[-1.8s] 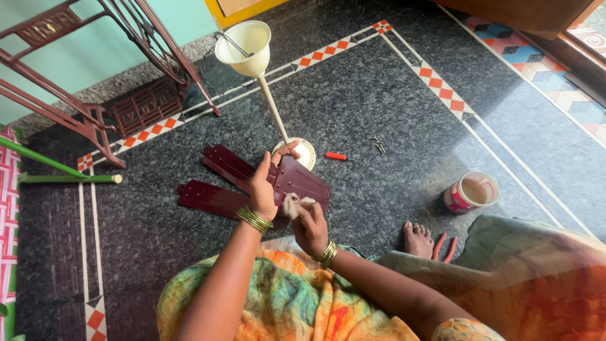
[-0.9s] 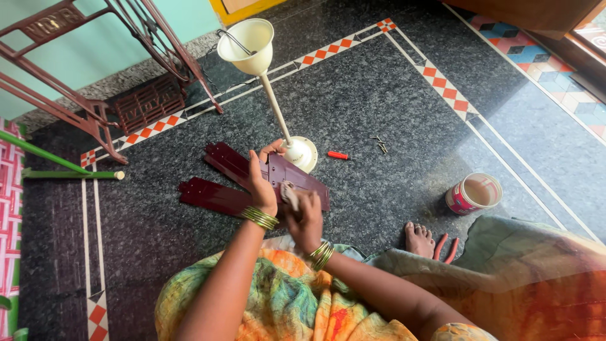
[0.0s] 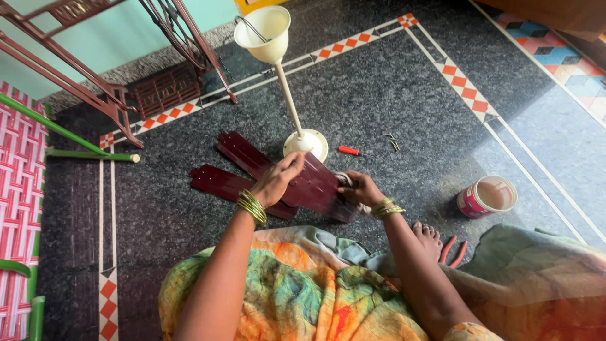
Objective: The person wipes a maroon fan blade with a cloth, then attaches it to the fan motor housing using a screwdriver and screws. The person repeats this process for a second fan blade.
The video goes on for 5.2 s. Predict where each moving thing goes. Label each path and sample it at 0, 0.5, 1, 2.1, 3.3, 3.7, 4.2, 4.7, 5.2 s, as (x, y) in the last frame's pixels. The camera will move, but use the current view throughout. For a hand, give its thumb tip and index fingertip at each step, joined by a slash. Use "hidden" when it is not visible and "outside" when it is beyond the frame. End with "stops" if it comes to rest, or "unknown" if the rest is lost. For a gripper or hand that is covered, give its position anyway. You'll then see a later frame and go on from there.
maroon fan blade: (314, 186) (301, 185) (346, 200) (308, 190) (304, 189) (302, 186) (301, 177) (309, 173) (301, 175)
grey wiping cloth: (350, 189) (334, 188) (328, 200) (307, 204) (316, 190) (326, 204) (340, 201) (302, 180) (343, 207)
left hand: (300, 159)/(307, 160) (262, 147)/(295, 140) (286, 163)/(307, 153) (272, 153)/(292, 143) (292, 165)/(282, 140) (294, 167)/(282, 140) (281, 163)/(275, 139) (282, 157)/(281, 140) (281, 161)/(276, 160)
right hand: (339, 191)/(337, 179) (341, 156)/(329, 158) (302, 200)/(300, 180) (296, 216)/(297, 199) (307, 193)/(307, 179) (320, 192)/(319, 186) (329, 198)/(328, 186) (299, 194)/(301, 177) (341, 206)/(345, 195)

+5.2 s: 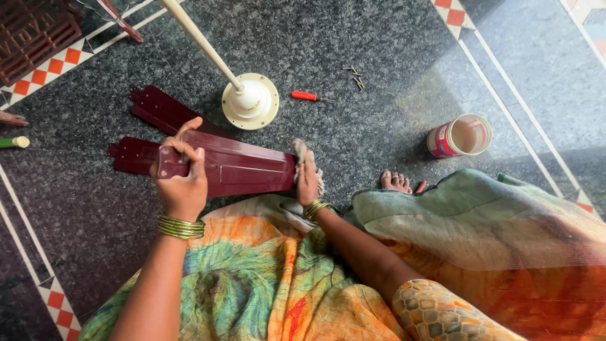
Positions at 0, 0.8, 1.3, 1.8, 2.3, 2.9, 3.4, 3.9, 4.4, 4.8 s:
maroon fan blade: (237, 167) (240, 164) (259, 156) (255, 153) (225, 154) (200, 151) (172, 160) (195, 146) (101, 212) outside
grey wiping cloth: (305, 166) (253, 177) (303, 165) (325, 155) (331, 141) (343, 145) (343, 134) (340, 148) (317, 165) (251, 183)
left hand: (205, 150)/(194, 154) (196, 145)/(185, 149) (211, 147)/(200, 150) (218, 134)/(206, 124) (140, 175)/(139, 148) (37, 173)/(30, 166) outside outside/(3, 171) outside outside
right hand: (302, 165)/(307, 151) (247, 196)/(248, 178) (298, 172)/(299, 159) (329, 155)/(332, 148) (330, 129)/(330, 117) (365, 102)/(356, 111) (369, 105)/(350, 104) (376, 121)/(360, 120) (311, 156)/(314, 149) (248, 169)/(241, 172)

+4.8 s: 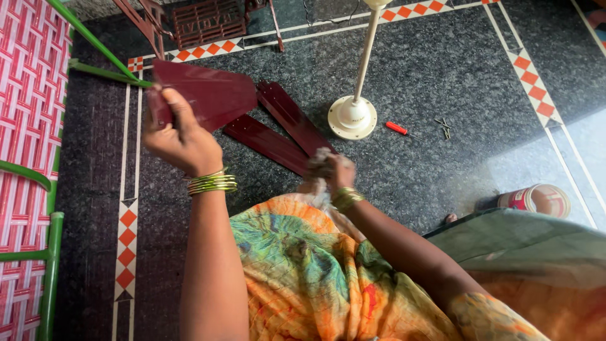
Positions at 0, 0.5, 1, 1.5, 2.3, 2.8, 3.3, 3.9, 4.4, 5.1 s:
maroon fan blade: (206, 97) (207, 98) (254, 106) (289, 126) (386, 117) (424, 83) (461, 46) (451, 72) (439, 72) (434, 117)
grey wiping cloth: (318, 175) (216, 190) stops
bunch of metal screws: (444, 129) (444, 129) (444, 129) (444, 129) (444, 129) (444, 129) (444, 129) (414, 123) (396, 142) (409, 141)
left hand: (167, 90)/(178, 90) (154, 82)/(178, 96) (172, 60)/(198, 84) (218, 71)/(231, 75) (291, 50)/(299, 44) (400, 69)/(402, 65) (407, 126)/(405, 108) (416, 138)/(418, 119) (395, 155)/(405, 140) (338, 99)/(332, 87)
right hand: (338, 154)/(329, 155) (275, 181)/(276, 177) (466, 202)/(469, 166) (550, 167)/(545, 162) (416, 183)/(429, 76) (435, 122)/(444, 62) (451, 76)/(478, 32) (436, 102)/(471, 59) (435, 105)/(461, 60) (425, 130)/(422, 95)

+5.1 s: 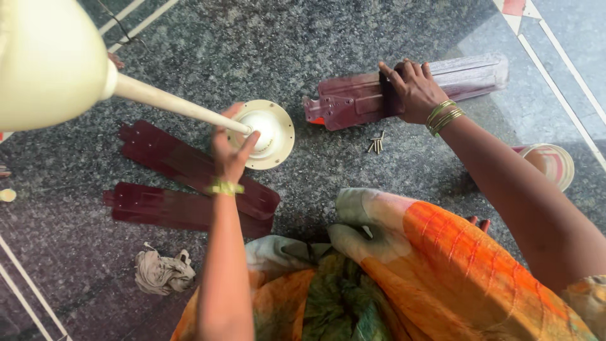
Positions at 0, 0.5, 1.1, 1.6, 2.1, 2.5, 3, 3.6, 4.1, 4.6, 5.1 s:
maroon fan blade: (407, 90) (409, 90) (414, 87) (414, 93) (431, 103) (425, 107) (425, 103) (420, 104) (414, 105) stops
cream fan motor with downrod and canopy: (137, 92) (129, 139) (193, 118) (195, 135) (209, 115) (214, 114) (212, 121) (222, 123) (213, 124) (211, 121) (221, 92)
red-handled screwdriver: (318, 121) (318, 121) (318, 121) (318, 121) (318, 121) (318, 121) (318, 121) (318, 121) (318, 121) (319, 79) (408, 165)
left hand: (256, 135)/(239, 112) (241, 111)/(257, 129) (281, 116)/(289, 139) (303, 144)/(286, 124) (322, 153)/(269, 142) (317, 139)/(290, 120) (314, 137)/(292, 121) (316, 142)/(290, 125) (314, 137)/(290, 120) (310, 139)/(303, 128) (314, 133)/(289, 117)
right hand: (397, 111)/(383, 60) (393, 116)/(382, 64) (404, 105)/(374, 74) (403, 109)/(377, 77) (414, 126)/(405, 79) (412, 126)/(391, 89) (414, 141)/(390, 88) (407, 144)/(387, 88) (349, 104)/(352, 96) (307, 65)/(317, 77) (389, 154)/(397, 164)

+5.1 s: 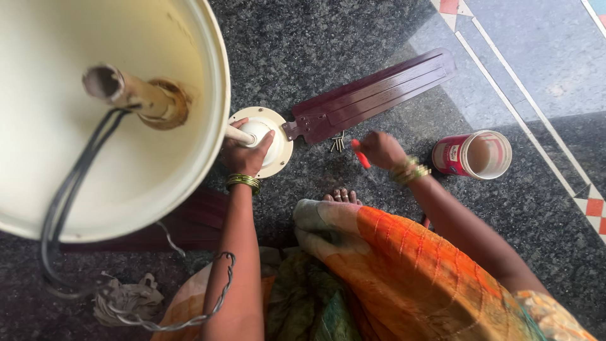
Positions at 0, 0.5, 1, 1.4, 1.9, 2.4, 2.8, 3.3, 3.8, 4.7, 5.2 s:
cream fan motor with downrod and canopy: (161, 106) (148, 132) (155, 140) (155, 136) (156, 142) (148, 143) (158, 133) hidden hidden hidden hidden
single metal screw: hidden hidden hidden hidden hidden hidden (355, 132) (297, 125) hidden hidden hidden
right hand: (353, 146)/(363, 154) (330, 149)/(320, 105) (324, 143)/(300, 111) (325, 144)/(300, 111) (350, 116)/(350, 111) (352, 132)/(345, 128) (348, 130)/(352, 125) (305, 132)/(304, 127) (293, 137)/(290, 134) (295, 150)/(293, 144) (298, 153)/(298, 147)

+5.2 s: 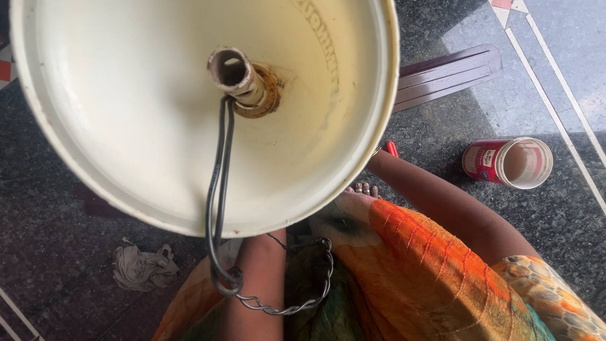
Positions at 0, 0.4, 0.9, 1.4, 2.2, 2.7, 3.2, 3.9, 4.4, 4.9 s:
cream fan motor with downrod and canopy: hidden hidden hidden hidden hidden hidden (205, 124) (243, 106) stops
right hand: (328, 146)/(328, 141) (327, 149)/(327, 143) (328, 148)/(328, 143) (327, 146)/(328, 140) (324, 144)/(326, 133) (321, 143)/(322, 139) (320, 141)/(323, 137) (331, 137)/(329, 131) (328, 139)/(327, 131) (331, 135)/(331, 127)

